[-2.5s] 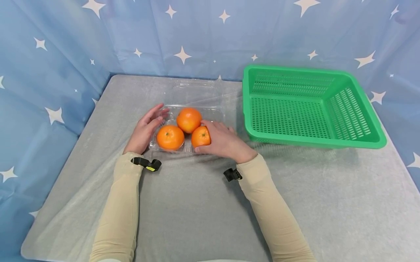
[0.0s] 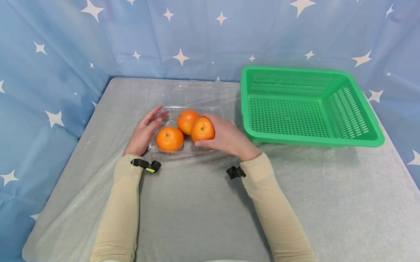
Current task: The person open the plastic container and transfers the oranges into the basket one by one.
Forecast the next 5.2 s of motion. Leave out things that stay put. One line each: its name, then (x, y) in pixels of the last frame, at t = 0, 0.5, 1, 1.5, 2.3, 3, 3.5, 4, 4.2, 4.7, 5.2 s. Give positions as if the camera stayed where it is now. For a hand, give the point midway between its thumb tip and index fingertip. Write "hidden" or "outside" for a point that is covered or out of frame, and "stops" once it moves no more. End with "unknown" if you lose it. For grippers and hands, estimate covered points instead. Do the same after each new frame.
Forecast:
orange: (203, 130) (203, 129) (203, 128) (204, 127) (207, 121) (221, 113) (223, 113) (232, 111) (240, 110) (257, 105) (267, 98)
right hand: (203, 130) (202, 129) (202, 128) (204, 126) (207, 120) (222, 111) (225, 112) (234, 111) (240, 110) (258, 105) (270, 96)

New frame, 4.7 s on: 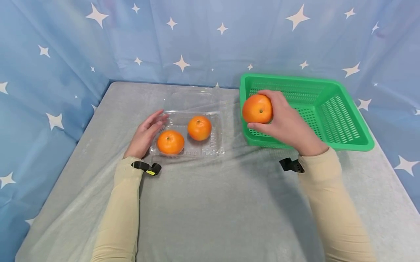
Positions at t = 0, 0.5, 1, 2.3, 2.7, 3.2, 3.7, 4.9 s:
orange: (257, 110) (268, 103) (274, 96) (287, 82) (293, 85) (298, 93) (308, 97) (306, 105)
right hand: (259, 110) (270, 102) (276, 97) (289, 78) (295, 80) (303, 86) (313, 92) (307, 102)

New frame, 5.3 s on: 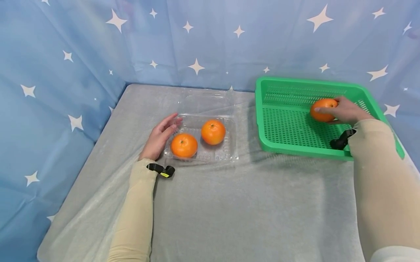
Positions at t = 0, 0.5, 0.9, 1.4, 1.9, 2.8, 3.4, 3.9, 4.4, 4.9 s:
right hand: (327, 107) (328, 109) (327, 111) (329, 110) (329, 110) (334, 108) (332, 109) (335, 108) (337, 105) (339, 99)

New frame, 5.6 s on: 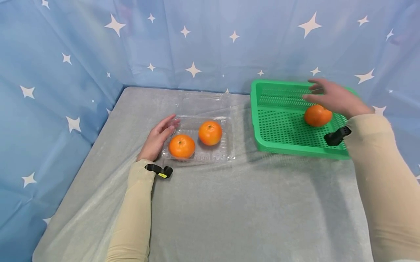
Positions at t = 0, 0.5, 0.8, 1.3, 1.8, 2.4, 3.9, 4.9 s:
right hand: (311, 86) (294, 90) (288, 93) (276, 96) (261, 103) (247, 111) (226, 123) (223, 127)

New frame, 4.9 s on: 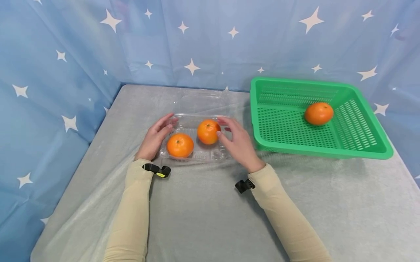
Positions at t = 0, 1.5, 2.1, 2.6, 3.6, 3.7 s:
right hand: (222, 126) (215, 131) (213, 132) (214, 134) stops

